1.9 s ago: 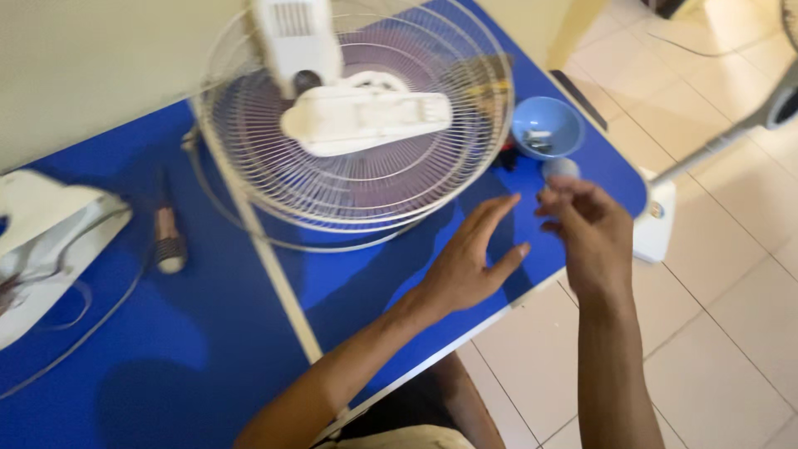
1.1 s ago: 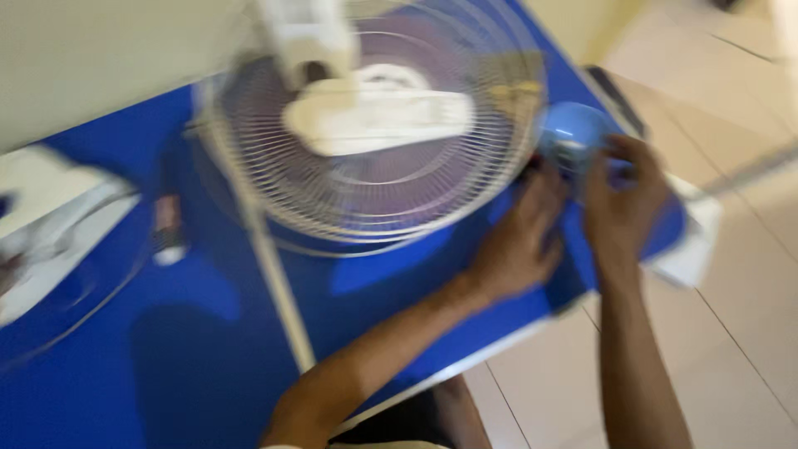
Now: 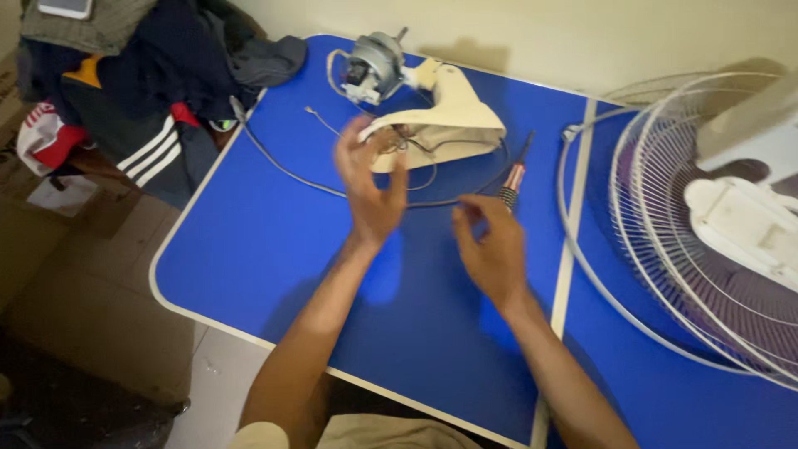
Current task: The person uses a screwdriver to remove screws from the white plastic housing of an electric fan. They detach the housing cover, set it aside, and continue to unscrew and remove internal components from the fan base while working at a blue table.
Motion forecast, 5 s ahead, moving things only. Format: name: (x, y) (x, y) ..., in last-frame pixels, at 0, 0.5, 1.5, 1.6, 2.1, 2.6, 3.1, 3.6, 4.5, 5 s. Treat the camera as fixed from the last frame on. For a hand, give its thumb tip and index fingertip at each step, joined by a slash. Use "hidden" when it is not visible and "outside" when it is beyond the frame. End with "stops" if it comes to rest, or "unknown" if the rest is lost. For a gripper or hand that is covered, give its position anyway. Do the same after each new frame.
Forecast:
small metal screw: hidden hidden hidden hidden (468, 178) (716, 322) outside outside hidden hidden
left hand: (401, 157)/(388, 137) (366, 136)/(364, 121) (367, 134)/(365, 119) (368, 135)/(364, 119) (439, 182)/(438, 164) (713, 350)/(749, 313) outside outside (640, 275)/(682, 235) (345, 114)/(346, 106)
right hand: (456, 210)/(462, 198) (379, 155)/(389, 143) (385, 147)/(390, 141) (392, 145)/(400, 138) (471, 183)/(479, 180) (710, 332)/(728, 331) outside outside (766, 270)/(759, 263) (408, 163)/(423, 146)

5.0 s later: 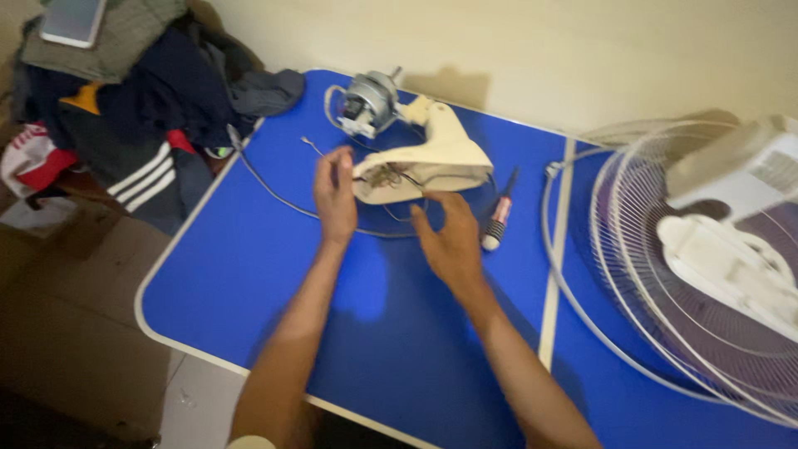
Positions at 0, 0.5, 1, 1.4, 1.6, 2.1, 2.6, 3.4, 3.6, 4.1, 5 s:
white plastic fan housing with motor: (433, 160) (462, 158) (458, 160) (457, 159) (458, 158) (455, 160) (445, 163) (444, 155) (445, 155) stops
left hand: (352, 158)/(353, 149) (377, 166)/(383, 163) (392, 176)/(389, 164) (390, 176)/(392, 164) (393, 177)/(395, 161) (396, 174)/(398, 157) (368, 155)/(377, 140) (350, 155)/(362, 147) (355, 155)/(364, 143) (364, 157)/(369, 137) (369, 166)/(373, 143)
right hand: (413, 206)/(427, 189) (386, 184)/(409, 164) (389, 187)/(417, 168) (382, 195)/(414, 166) (392, 195)/(416, 167) (385, 196)/(418, 162) (386, 186)/(413, 162) (387, 184)/(418, 148) (389, 184)/(419, 147) (389, 181)/(426, 144) (387, 177)/(428, 144)

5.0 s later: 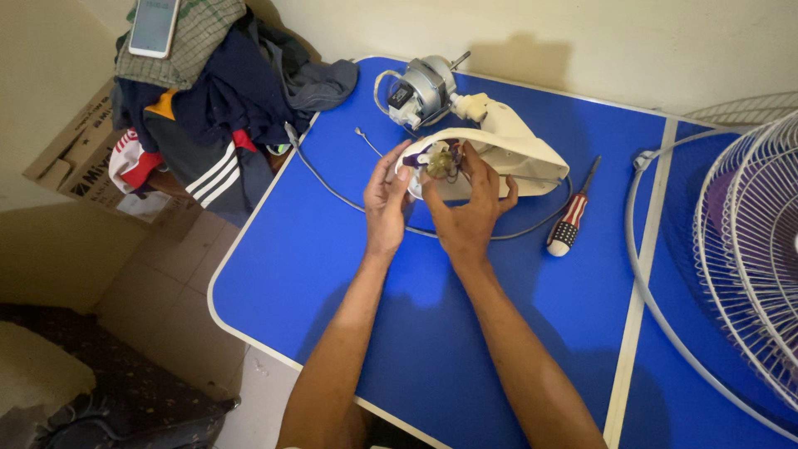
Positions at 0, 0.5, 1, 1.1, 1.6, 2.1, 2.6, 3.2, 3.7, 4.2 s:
screwdriver with stars-and-stripes handle: (575, 210) (575, 210) (575, 210) (575, 210) (575, 210) (575, 210) (572, 212) (590, 208) (649, 235) (534, 218)
left hand: (405, 170)/(408, 144) (406, 170)/(409, 143) (407, 173)/(411, 146) (404, 171)/(408, 146) (418, 175)/(411, 153) (421, 179)/(411, 156) (438, 189)/(418, 153) stops
right hand: (424, 180)/(467, 143) (423, 180)/(465, 146) (429, 186)/(468, 147) (427, 186)/(469, 148) (423, 191)/(458, 152) (423, 191)/(457, 155) (532, 226)/(582, 191) (591, 222)/(600, 210) (574, 249)/(604, 222) (520, 243)/(539, 233)

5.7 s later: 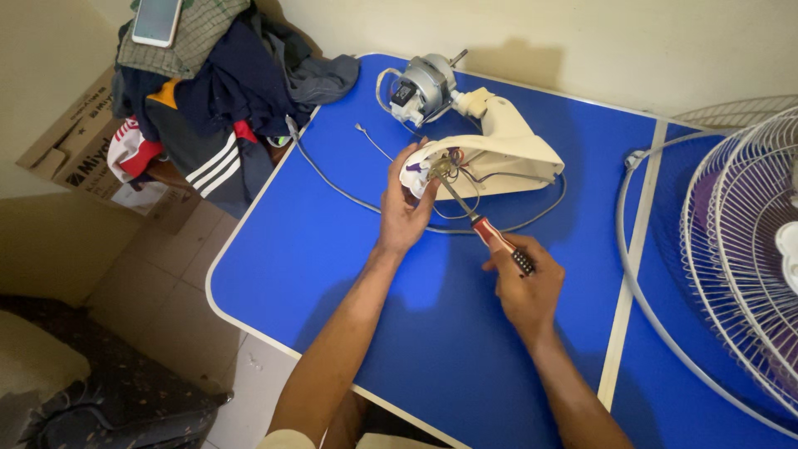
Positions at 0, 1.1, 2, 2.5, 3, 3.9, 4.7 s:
screwdriver with stars-and-stripes handle: (484, 228) (484, 226) (481, 225) (480, 227) (474, 224) (473, 226) (462, 229)
left hand: (437, 182)/(415, 146) (423, 172)/(412, 147) (421, 171)/(408, 145) stops
right hand: (496, 244)/(495, 241) (492, 253)/(521, 239) (505, 249)/(525, 231) (505, 250)/(522, 233) (483, 256)/(522, 234) (494, 249)/(511, 230) (469, 254)/(487, 237)

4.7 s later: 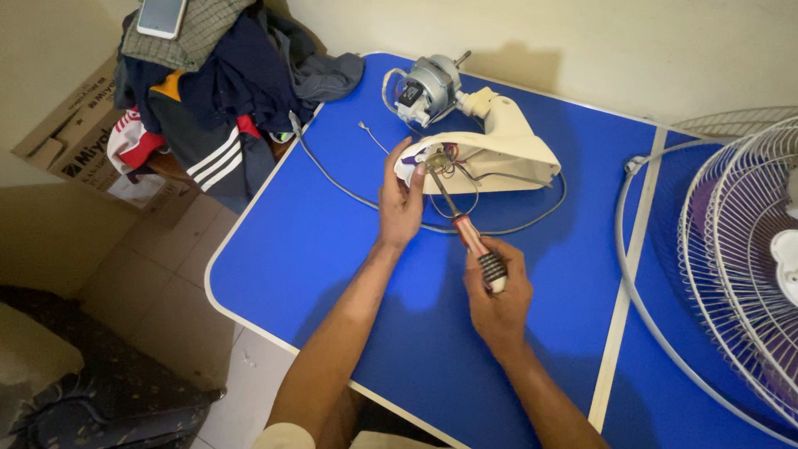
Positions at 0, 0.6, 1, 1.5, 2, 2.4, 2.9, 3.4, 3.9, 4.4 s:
screwdriver with stars-and-stripes handle: (465, 227) (476, 227) (488, 218) (489, 217) (489, 220) (491, 216) (497, 214) stops
right hand: (471, 252)/(489, 236) (482, 254)/(495, 240) (492, 247)/(510, 235) (492, 245)/(508, 234) (512, 237)/(515, 230) (501, 239)/(525, 231) (540, 239)/(535, 227) (526, 239)/(541, 228) (509, 240)/(544, 229) (529, 244)/(535, 231)

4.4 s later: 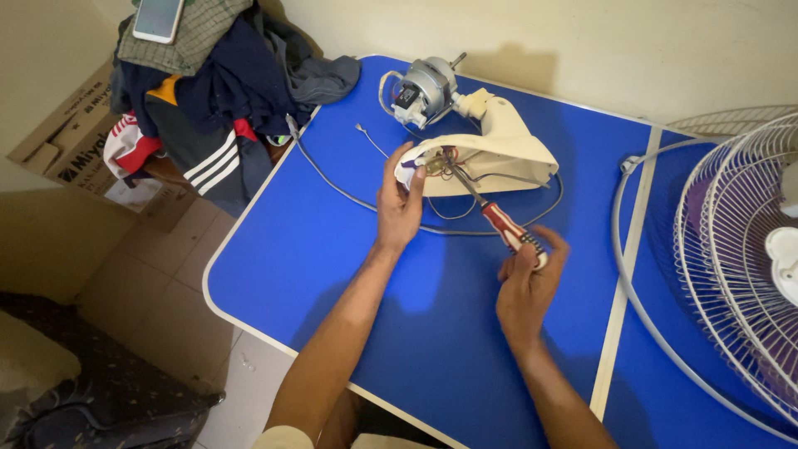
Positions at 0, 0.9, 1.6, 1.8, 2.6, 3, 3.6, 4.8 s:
screwdriver with stars-and-stripes handle: (494, 215) (493, 214) (491, 215) (493, 216) (488, 219) (491, 218) (489, 219) (610, 201)
right hand: (525, 244)/(531, 230) (505, 245)/(551, 228) (510, 244)/(551, 224) (518, 240)/(537, 227) (499, 248)/(541, 225) (512, 246)/(534, 222) (511, 238)/(523, 224) (604, 227)/(633, 208)

